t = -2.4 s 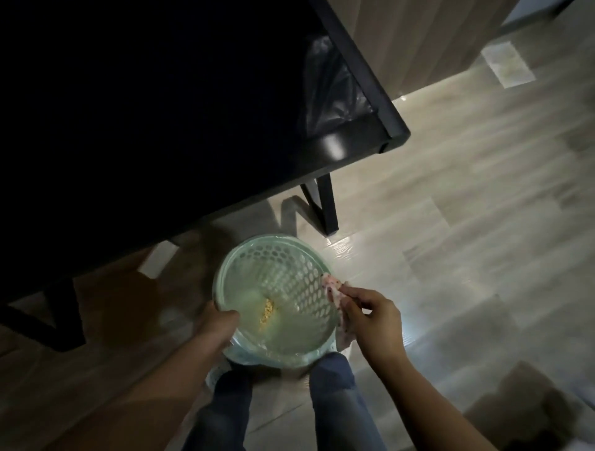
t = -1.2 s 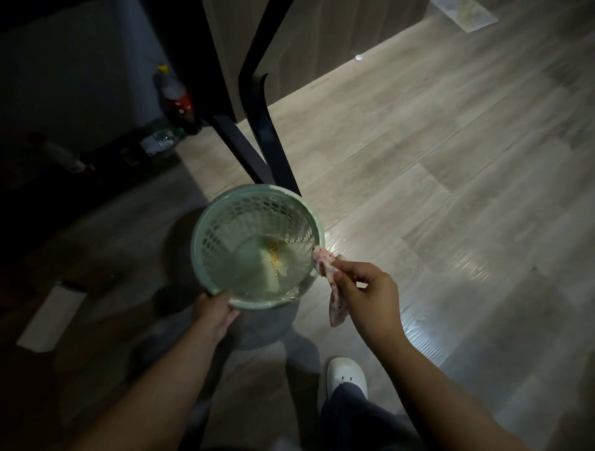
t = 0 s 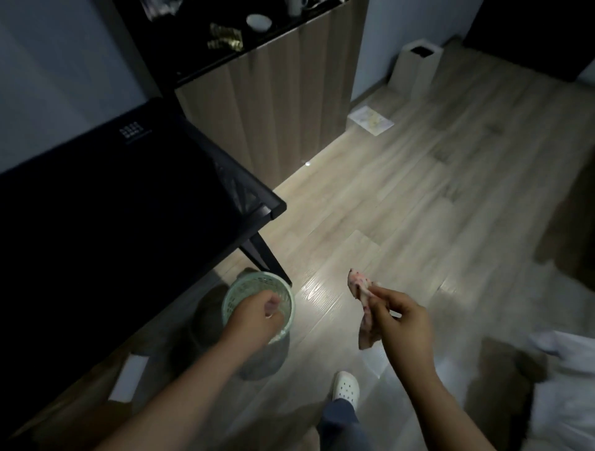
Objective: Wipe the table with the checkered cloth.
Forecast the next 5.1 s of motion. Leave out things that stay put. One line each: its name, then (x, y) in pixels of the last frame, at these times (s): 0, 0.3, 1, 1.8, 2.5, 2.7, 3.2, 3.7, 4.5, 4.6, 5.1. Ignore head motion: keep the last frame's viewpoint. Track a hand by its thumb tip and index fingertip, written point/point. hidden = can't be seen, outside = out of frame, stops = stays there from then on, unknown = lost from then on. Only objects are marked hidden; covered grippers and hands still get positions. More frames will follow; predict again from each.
pink patterned cloth: (364, 304) (427, 224) (400, 68) (308, 11) (237, 41) (219, 44) (191, 52) (192, 64) (192, 58) stops
left hand: (280, 313)/(281, 304) (334, 241)/(334, 232) (338, 102)/(337, 93) (276, 47)/(271, 42) (217, 66)/(212, 64) (204, 69)/(199, 66) (203, 74)/(198, 70) (206, 81)/(200, 80) (221, 73)/(219, 73) (222, 73)/(220, 71) (214, 62)/(209, 61)
right hand: (372, 299)/(367, 288) (437, 218)/(426, 207) (406, 65)/(398, 49) (308, 11)/(301, 1) (235, 38)/(235, 40) (219, 41)/(218, 45) (197, 56)/(190, 51) (199, 64)/(195, 61) (237, 52)/(230, 49) (236, 48)/(229, 48) (221, 24)/(218, 21)

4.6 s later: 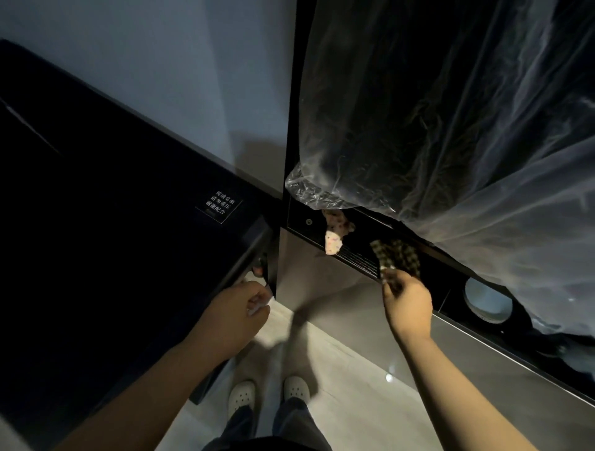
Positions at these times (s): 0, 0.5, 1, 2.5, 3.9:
yellow-green checkered cloth: (397, 259) (310, 297) (252, 312) (219, 268) (252, 204)
left hand: (265, 307)/(269, 303) (252, 300)/(255, 290) (209, 303)/(217, 297) (79, 282)/(85, 272) (149, 248)/(153, 235)
right hand: (387, 285)/(385, 272) (338, 283)/(330, 282) (269, 282)/(251, 265) (225, 240)/(230, 247) (256, 197)/(257, 194)

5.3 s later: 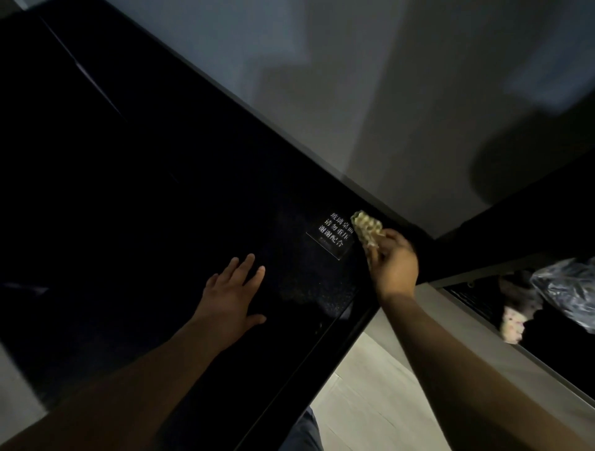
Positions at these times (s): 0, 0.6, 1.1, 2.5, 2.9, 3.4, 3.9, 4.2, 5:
yellow-green checkered cloth: (367, 232) (378, 242) (316, 295) (240, 402) (249, 382) (244, 428) outside outside (365, 249)
left hand: (267, 314)/(263, 260) (266, 314)/(263, 260) (267, 313)/(263, 260) (149, 415)/(156, 356) (121, 432)/(124, 368) outside/(102, 385) outside/(100, 388) (99, 444)/(105, 385) (218, 316)/(217, 281)
right hand: (371, 247)/(371, 239) (384, 253)/(382, 248) (327, 320)/(319, 304) (251, 413)/(238, 402) (251, 400)/(250, 385) (246, 441)/(247, 428) outside outside (375, 247)/(376, 240)

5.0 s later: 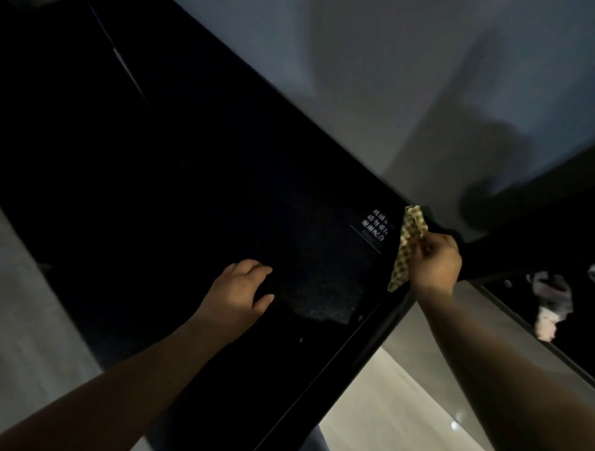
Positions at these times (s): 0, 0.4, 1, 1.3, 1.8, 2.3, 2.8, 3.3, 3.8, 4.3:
yellow-green checkered cloth: (408, 244) (399, 213) (377, 227) (346, 247) (326, 236) (337, 243) (285, 283) (168, 374) (137, 390) (274, 294)
left hand: (274, 291)/(272, 260) (286, 274)/(280, 240) (283, 285)/(280, 245) (283, 286)/(281, 243) (264, 283)/(263, 246) (217, 319)/(216, 296) (191, 337)/(188, 316) (79, 394)/(89, 361) (28, 426)/(34, 387) (133, 363)/(137, 330)
right hand: (419, 242)/(419, 237) (404, 214)/(403, 211) (381, 232)/(377, 227) (353, 264)/(348, 254) (337, 259)/(331, 245) (344, 258)/(341, 246) (299, 307)/(290, 290) (183, 399)/(170, 374) (151, 394)/(138, 382) (281, 296)/(280, 286)

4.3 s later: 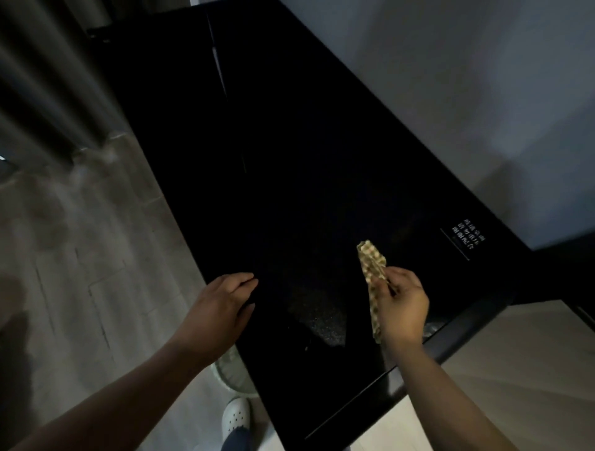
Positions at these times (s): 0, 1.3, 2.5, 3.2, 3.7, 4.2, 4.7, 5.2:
yellow-green checkered cloth: (373, 274) (420, 217) (314, 276) (309, 282) (237, 333) (347, 287) (476, 228) (461, 190)
left hand: (254, 305)/(256, 279) (354, 251)/(352, 225) (253, 282)/(250, 259) (245, 288)/(247, 263) (166, 319)/(178, 301) (214, 298)/(226, 281) (342, 251)/(332, 222) (344, 248)/(335, 216)
right hand: (379, 277)/(379, 269) (428, 235)/(422, 224) (330, 294)/(320, 278) (315, 303)/(314, 288) (241, 348)/(239, 335) (351, 286)/(350, 278) (484, 224)/(487, 221) (464, 206)/(464, 195)

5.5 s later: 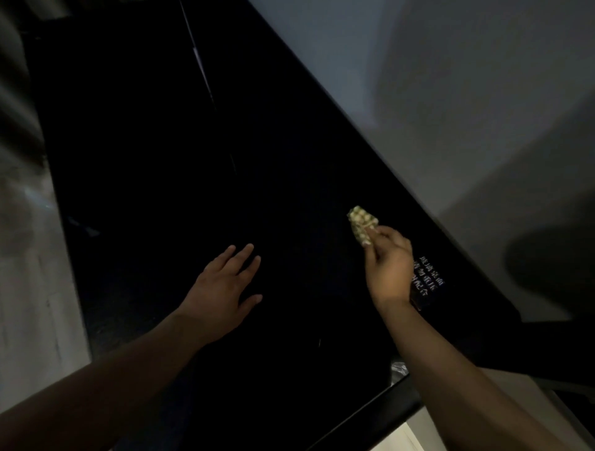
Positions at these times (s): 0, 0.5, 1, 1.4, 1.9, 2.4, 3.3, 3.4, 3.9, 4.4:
yellow-green checkered cloth: (363, 226) (357, 206) (387, 195) (340, 220) (245, 278) (164, 320) (138, 365) (185, 353) (330, 278) (388, 225)
left hand: (262, 293)/(258, 251) (258, 292)/(258, 250) (260, 292)/(258, 249) (245, 291)/(249, 251) (145, 320)/(151, 284) (66, 355)/(73, 305) (2, 376)/(27, 334) (36, 365)/(60, 324) (199, 277)/(210, 243) (228, 245)/(240, 220)
right hand: (370, 245)/(366, 231) (366, 228)/(362, 216) (394, 216)/(391, 204) (350, 237)/(346, 223) (260, 301)/(248, 282) (174, 349)/(165, 326) (141, 368)/(148, 353) (187, 353)/(195, 341) (335, 275)/(340, 266) (395, 220)/(405, 213)

